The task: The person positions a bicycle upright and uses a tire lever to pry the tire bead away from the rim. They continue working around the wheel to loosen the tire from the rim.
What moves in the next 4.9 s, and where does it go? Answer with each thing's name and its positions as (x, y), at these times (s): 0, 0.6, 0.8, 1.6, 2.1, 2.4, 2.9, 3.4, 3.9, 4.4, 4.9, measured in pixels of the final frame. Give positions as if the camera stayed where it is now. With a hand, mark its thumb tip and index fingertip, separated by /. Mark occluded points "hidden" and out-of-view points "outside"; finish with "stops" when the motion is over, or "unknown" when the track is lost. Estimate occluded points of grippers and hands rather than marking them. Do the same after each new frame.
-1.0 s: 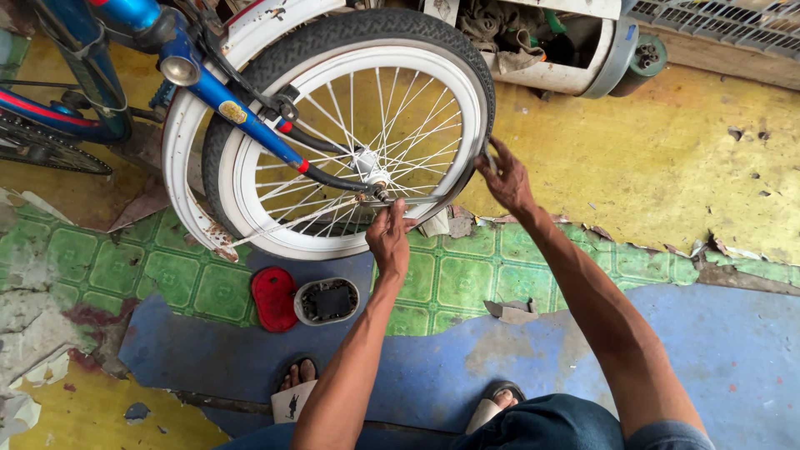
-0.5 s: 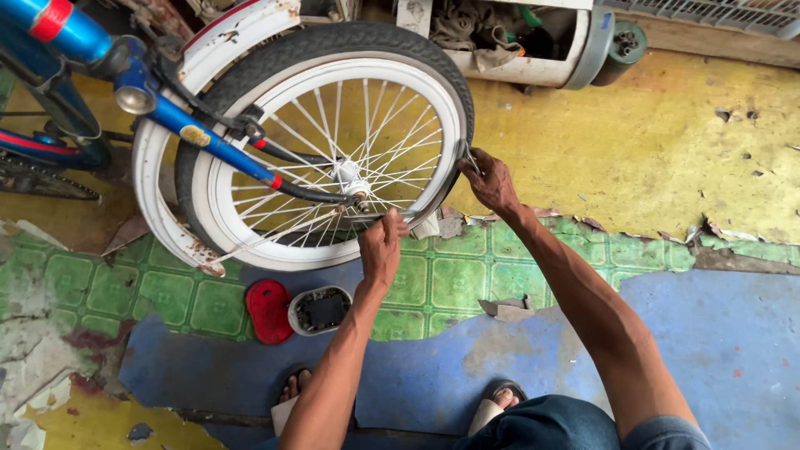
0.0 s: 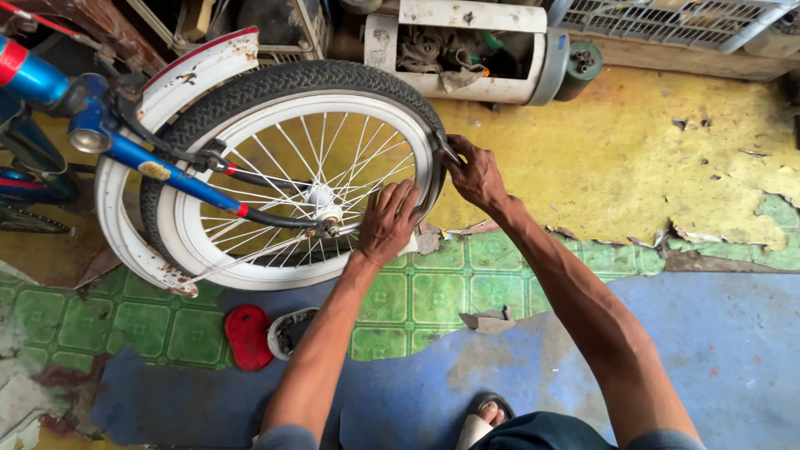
long metal tire lever: (452, 155) (455, 159) (454, 166) (456, 176) (491, 211) (494, 208) (500, 194) (503, 194) (504, 198) (504, 195) (505, 188)
long metal tire lever: (365, 226) (373, 229) (371, 226) (370, 230) (371, 232) (373, 231) (376, 232) (378, 233) stops
left hand: (418, 214)/(416, 190) (434, 193)/(420, 171) (427, 196)/(421, 178) (430, 201)/(418, 184) (432, 204)/(421, 192) (435, 206)/(424, 199) (441, 205)/(429, 203) (442, 205)/(430, 205) stops
right hand: (438, 152)/(442, 138) (441, 154)/(445, 138) (442, 160)/(446, 145) (438, 174)/(449, 155) (455, 202)/(465, 205) (456, 202)/(466, 205) (461, 196)/(470, 197) stops

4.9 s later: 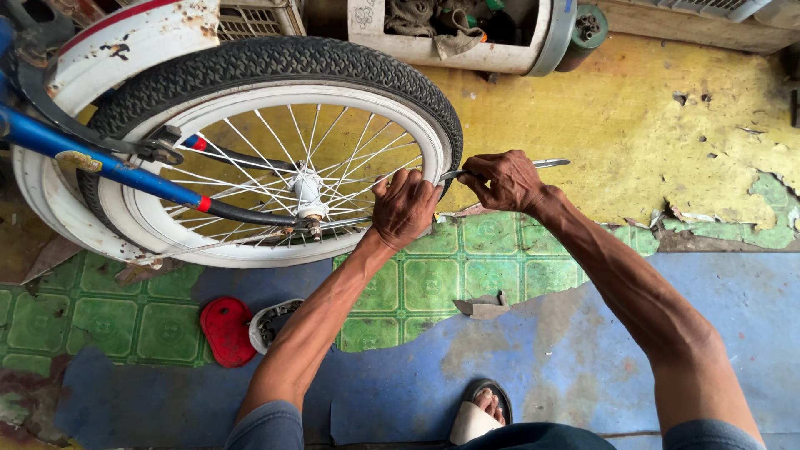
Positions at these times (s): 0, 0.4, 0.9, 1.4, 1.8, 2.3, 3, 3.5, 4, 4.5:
long metal tire lever: (505, 167) (502, 207) (502, 196) (463, 179) (463, 175) (485, 213) (492, 197) (497, 187) (500, 177) (493, 202)
right hand: (463, 179)/(473, 177) (455, 194)/(469, 198) (462, 186)/(471, 190) (442, 181)/(450, 161) (445, 176)/(447, 166) (456, 200)/(464, 200) (458, 191)/(461, 192) (460, 189)/(463, 186) (461, 185)/(464, 182) (456, 187)/(462, 191)

